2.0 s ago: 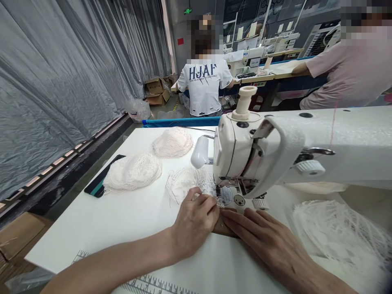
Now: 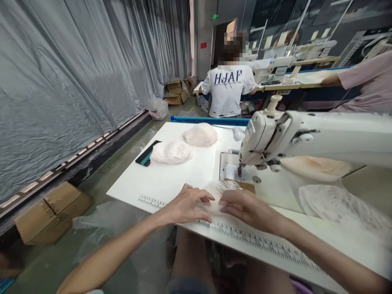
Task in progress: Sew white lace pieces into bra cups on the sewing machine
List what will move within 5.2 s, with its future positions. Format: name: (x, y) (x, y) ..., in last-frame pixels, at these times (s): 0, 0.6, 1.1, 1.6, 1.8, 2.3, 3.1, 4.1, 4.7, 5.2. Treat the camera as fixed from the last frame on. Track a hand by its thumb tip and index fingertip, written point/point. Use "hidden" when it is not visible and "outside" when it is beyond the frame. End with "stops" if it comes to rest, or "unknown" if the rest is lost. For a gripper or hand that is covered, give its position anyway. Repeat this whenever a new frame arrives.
white lace bra cup piece: (219, 196) outside outside (384, 239) (369, 212) (351, 208) stops
white lace bra cup piece: (338, 208) (338, 208) (338, 208) (283, 196) (252, 211) (248, 223) (246, 239) (247, 236) (242, 231) (248, 242)
right hand: (222, 204)/(225, 210) outside unknown

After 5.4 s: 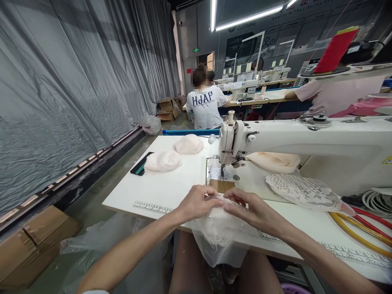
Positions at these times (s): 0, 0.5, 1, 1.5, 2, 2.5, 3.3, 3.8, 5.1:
white lace bra cup piece: (220, 230) (237, 209) (233, 197) (228, 196) (225, 184) (232, 180) stops
left hand: (227, 201)/(221, 207) (226, 192)/(218, 192) (224, 183)/(218, 184) (219, 180)/(225, 181) (218, 175)/(221, 178) (230, 194)/(227, 190) (226, 185)/(228, 187) (231, 193)/(231, 194) (227, 190)/(229, 196)
right hand: (227, 203)/(228, 203) (238, 183)/(238, 190) (238, 179)/(233, 180) (231, 190)/(228, 189) (232, 181)/(227, 177) (236, 209)/(230, 190) (244, 185)/(236, 186) (244, 196)/(240, 200) (242, 197)/(238, 202)

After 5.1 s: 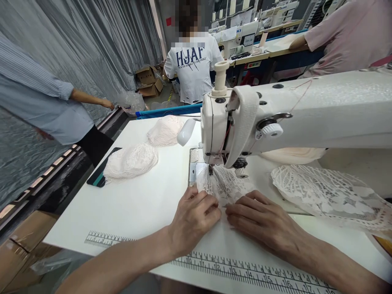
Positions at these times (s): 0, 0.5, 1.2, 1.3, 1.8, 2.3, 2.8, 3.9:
white lace bra cup piece: (223, 189) (223, 189) (216, 179) (214, 178) (204, 162) (204, 166) (204, 166) (178, 208)
left hand: (214, 204)/(217, 212) (215, 206)/(217, 214) (222, 210)/(217, 201) (220, 202)/(215, 193) (214, 186)/(211, 178) (207, 186)/(209, 189) (205, 184)/(207, 187) (168, 249)/(173, 248)
right hand: (236, 220)/(230, 223) (236, 224)/(234, 231) (225, 221)/(219, 192) (221, 210)/(217, 184) (219, 192)/(212, 171) (223, 208)/(216, 188) (224, 200)/(217, 187) (220, 213)/(208, 215)

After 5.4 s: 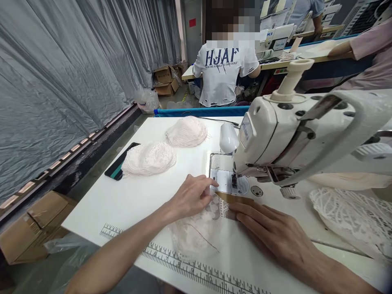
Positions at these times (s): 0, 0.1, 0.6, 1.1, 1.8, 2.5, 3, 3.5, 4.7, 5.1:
white lace bra cup piece: (197, 227) (197, 227) (198, 227) (206, 221) (208, 191) (207, 173) (209, 171) (209, 172) (215, 188) (201, 203)
left hand: (211, 195)/(218, 189) (211, 195)/(218, 189) (212, 194)/(218, 189) (216, 188)/(226, 178) (224, 185)/(228, 189) (228, 190)/(235, 194) (233, 199)/(239, 200) (233, 200)/(236, 202) (238, 225)/(242, 218) (195, 231)/(193, 211)
right hand: (248, 222)/(233, 217) (247, 221)/(232, 216) (247, 222)/(235, 222) (257, 223)/(239, 219) (245, 220)/(238, 208) (249, 221)/(240, 208) (251, 221)/(242, 209) (252, 222)/(241, 209) (253, 222)/(245, 216) (198, 240)/(200, 218)

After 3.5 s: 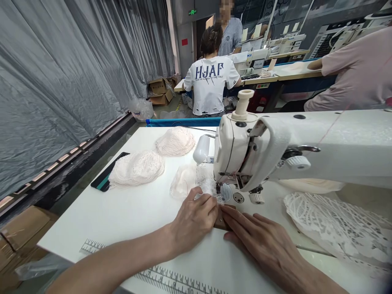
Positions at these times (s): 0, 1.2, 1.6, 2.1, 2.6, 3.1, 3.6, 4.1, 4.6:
white lace bra cup piece: (193, 180) (197, 195) (184, 211) hidden hidden outside outside outside outside
left hand: (214, 207)/(218, 209) (218, 231)/(223, 224) (178, 240)/(177, 220) unknown
right hand: (230, 228)/(222, 216) (229, 228)/(224, 222) (180, 249)/(183, 227) unknown

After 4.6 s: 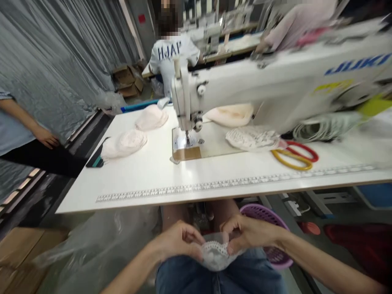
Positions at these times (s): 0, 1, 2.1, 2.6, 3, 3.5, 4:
white lace bra cup piece: (216, 252) (213, 236) (204, 235) (199, 237) (198, 237) (196, 242) (198, 243)
left hand: (208, 257)/(208, 247) (207, 248)/(203, 233) (206, 247)/(206, 237) (201, 240)/(198, 238) (200, 250)/(202, 235) (198, 248)/(197, 246) (200, 251)/(200, 246)
right hand: (229, 257)/(226, 254) (220, 240)/(224, 238) (210, 239)/(217, 242) (209, 241)/(212, 243) (207, 243)/(212, 241) (208, 248)/(212, 251) (209, 250)/(209, 250)

